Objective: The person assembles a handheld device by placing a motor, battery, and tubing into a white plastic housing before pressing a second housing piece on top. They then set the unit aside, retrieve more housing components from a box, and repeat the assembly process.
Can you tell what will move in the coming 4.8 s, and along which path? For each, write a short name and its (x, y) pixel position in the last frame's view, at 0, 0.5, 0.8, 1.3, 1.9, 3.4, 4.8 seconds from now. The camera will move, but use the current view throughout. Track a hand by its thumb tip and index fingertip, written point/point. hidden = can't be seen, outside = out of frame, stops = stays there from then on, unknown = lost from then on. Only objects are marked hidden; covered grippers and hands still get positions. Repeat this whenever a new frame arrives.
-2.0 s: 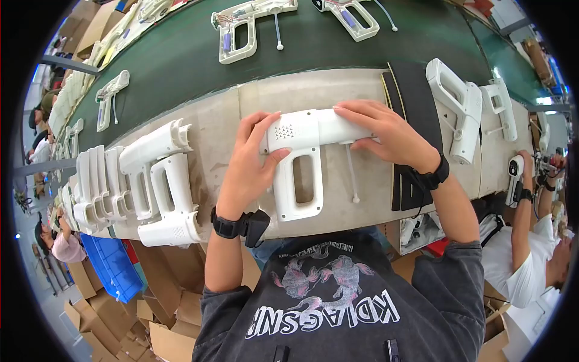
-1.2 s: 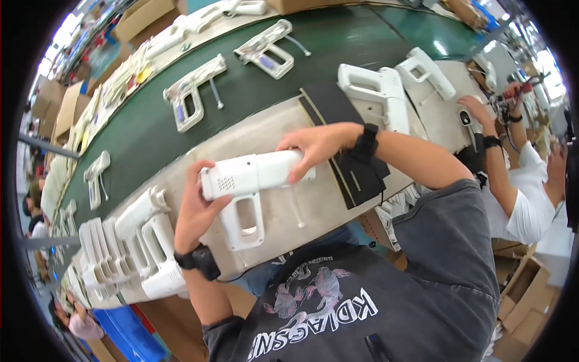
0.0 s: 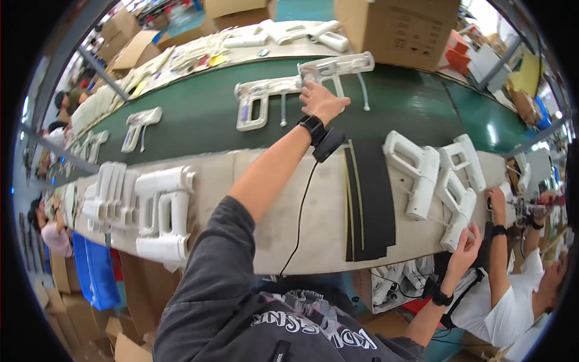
white housing with motor and battery: (330, 71) (272, 189) (271, 191) (271, 192) (271, 192) (271, 192) (278, 194)
black foam pad sheet: (373, 199) (373, 199) (378, 207) (275, 259) (266, 271) (276, 283) (362, 242)
small black foam pad: hidden hidden hidden hidden (269, 208) (265, 188) (266, 191)
left hand: (348, 102)/(304, 84) (277, 235)/(242, 199) (276, 235)/(244, 206) (265, 263)/(270, 251) (250, 278)/(255, 262) (249, 289)/(255, 271) (268, 198)/(272, 185)
right hand: (464, 230)/(472, 223) (364, 178)/(378, 158) (370, 179)/(404, 156) (295, 255)/(288, 228) (276, 216)/(270, 206) (271, 224)/(246, 223) (325, 203)/(315, 184)

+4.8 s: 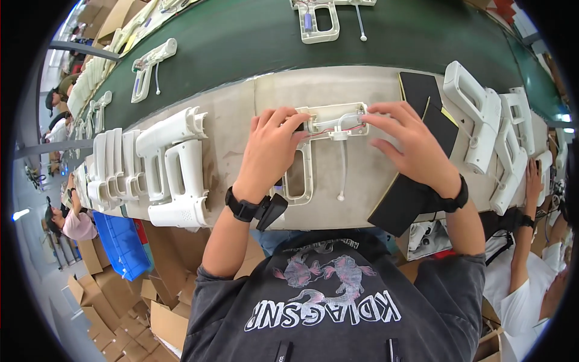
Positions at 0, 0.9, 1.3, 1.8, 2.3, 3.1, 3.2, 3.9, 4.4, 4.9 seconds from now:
white housing cover: (179, 208) (179, 208) (179, 208) (179, 208) (179, 208) (177, 211) (175, 213) (294, 181) (297, 124) (298, 109)
left hand: (302, 135)/(307, 118) (298, 134)/(307, 117) (299, 134)/(305, 117) (301, 137)/(295, 123) (298, 136)/(298, 117) (210, 173)/(194, 170) (208, 177)/(193, 172) (275, 249)/(289, 239) (269, 137)/(266, 105) (351, 203)/(357, 177)
right hand: (379, 142)/(367, 117) (363, 138)/(349, 108) (362, 138)/(348, 107) (362, 138)/(347, 107) (364, 138)/(348, 107) (300, 194)/(255, 176) (286, 198)/(243, 183) (367, 173)/(327, 138) (363, 138)/(344, 93) (358, 127)/(344, 90)

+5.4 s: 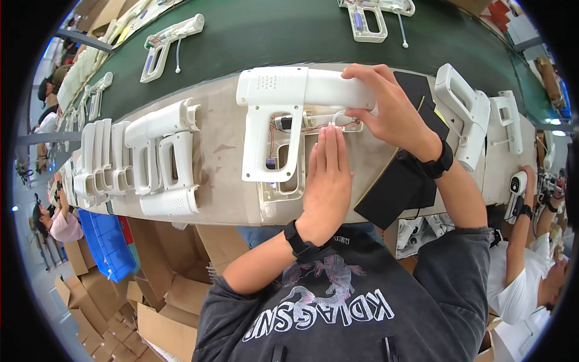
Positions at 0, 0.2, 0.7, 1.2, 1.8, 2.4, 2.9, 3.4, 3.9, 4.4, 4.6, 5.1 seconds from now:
white housing with motor and battery: (312, 122) (312, 122) (312, 122) (312, 122) (312, 122) (306, 134) (301, 197) (334, 264) (526, 165) (503, 154) stops
white housing with motor and battery: (373, 9) (373, 9) (373, 9) (373, 9) (373, 9) (373, 9) (373, 9) (373, 9) (373, 9) (412, 11) (413, 10) (325, 39)
white housing cover: (297, 91) (298, 92) (293, 102) (293, 119) (294, 117) (302, 119) (305, 209) (338, 274) (532, 168) (507, 155) stops
left hand: (351, 172)/(341, 131) (349, 169)/(340, 129) (350, 178)/(343, 138) (274, 136)/(272, 99) (279, 139)/(275, 103) (279, 142)/(279, 103) (286, 225)/(274, 176) (329, 262)/(329, 220) (351, 70)/(342, 52) (414, 43)/(373, 2) (404, 35)/outside (312, 97)/(261, 48)
right hand: (352, 112)/(345, 75) (354, 114)/(347, 77) (358, 119)/(348, 84) (349, 133)/(336, 99) (353, 135)/(339, 99) (346, 123)/(344, 103) (356, 208)/(347, 157) (355, 257)/(349, 215) (514, 202)/(511, 190) (498, 186)/(490, 188) (496, 188)/(495, 193) (432, 144)/(457, 132)

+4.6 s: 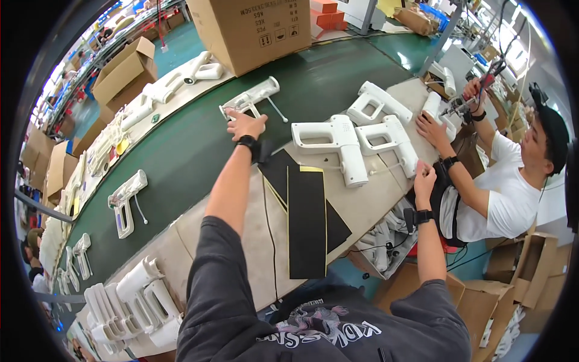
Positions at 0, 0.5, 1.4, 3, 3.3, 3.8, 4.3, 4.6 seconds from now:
white housing with motor and battery: (249, 100) (191, 190) (204, 264) (223, 240) (223, 241) (222, 246) stops
black foam pad sheet: (307, 223) (307, 223) (252, 295) (191, 284) (191, 284) (200, 288) (203, 304) (216, 320)
small black foam pad: hidden hidden hidden (230, 221) (227, 220) (220, 239) (212, 245) (212, 245)
left hand: (260, 120)/(219, 113) (214, 224)/(168, 209) (247, 307)/(240, 296) (230, 248)/(224, 235) (228, 249)/(223, 235) (212, 291)/(184, 282) (212, 313)/(195, 303) (221, 322)/(213, 309)
right hand: (415, 160)/(420, 162) (321, 191)/(333, 165) (244, 293)/(222, 287) (236, 224)/(229, 216) (234, 224)/(226, 215) (228, 241)/(217, 233) (215, 275)/(197, 270) (219, 307)/(197, 301)

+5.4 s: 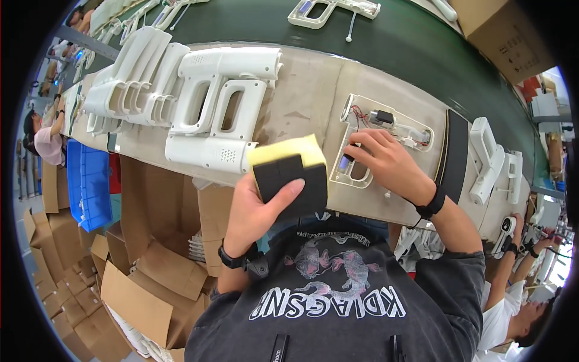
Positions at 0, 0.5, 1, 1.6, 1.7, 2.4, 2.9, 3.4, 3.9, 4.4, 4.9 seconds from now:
white housing with motor and battery: (382, 122) (382, 122) (382, 122) (382, 122) (382, 122) (382, 122) (382, 122) (386, 134) (413, 173) (436, 227) (434, 243)
white housing cover: (224, 64) (224, 64) (224, 64) (359, 78) (379, 87) (386, 121) (389, 122) (384, 120) (408, 185) (434, 240) (436, 258)
black foam pad sheet: (291, 179) (314, 138) stops
left hand: (298, 183)/(295, 166) (236, 102)/(198, 79) (215, 106)/(183, 88) (341, 140)/(306, 108) (351, 147)/(319, 114) (360, 130)/(366, 99) (362, 131)/(370, 99) (357, 131)/(365, 98) (371, 205)/(380, 155) (385, 244)/(406, 205) (410, 267)/(423, 228)
right hand: (366, 162)/(349, 148) (387, 161)/(365, 149) (386, 167)/(369, 163) (430, 148)/(461, 102) (425, 151)/(443, 106) (417, 152)/(428, 125) (419, 153)/(427, 123) (417, 139)/(417, 116) (434, 207)/(446, 159) (436, 260)/(458, 230) (422, 265)/(434, 227)

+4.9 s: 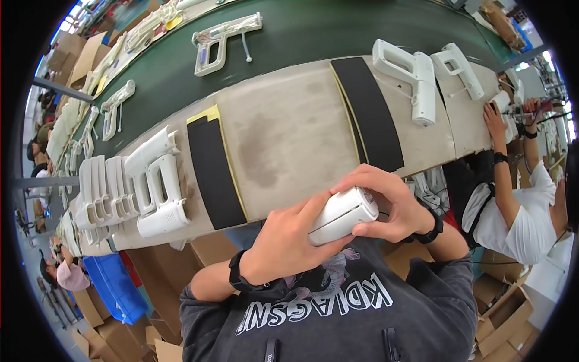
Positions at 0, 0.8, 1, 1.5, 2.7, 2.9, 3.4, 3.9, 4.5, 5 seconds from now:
white housing with motor and battery: (338, 208) (455, 118) (474, 118) (464, 102) stops
white housing with motor and battery: (223, 33) (223, 33) (223, 33) (240, 32) (257, 130) stops
white housing cover: (345, 224) (458, 109) (478, 115) (468, 101) stops
black foam pad sheet: (215, 170) (215, 170) (215, 170) (215, 170) (194, 186) (158, 223) (169, 258) (196, 258) (188, 219) (184, 222)
small black foam pad: hidden hidden hidden hidden hidden hidden (229, 211) (260, 151) (261, 121) (246, 126)
left hand: (348, 240)/(336, 195) (289, 104)/(284, 82) (249, 57)/(237, 53) (235, 55)/(202, 45) (223, 167)/(182, 156) (221, 212)/(196, 187) (238, 237)/(231, 217) (248, 242)/(242, 219) (232, 210)/(229, 192) (254, 208)/(249, 194)
right hand: (353, 233)/(337, 190) (487, 135)/(480, 126) (491, 144)/(488, 140) (484, 139)/(484, 141) (305, 170)/(298, 165) (263, 181)/(251, 166) (240, 212)/(222, 190) (271, 163)/(268, 150) (268, 129)/(265, 115) (247, 186)/(231, 172)

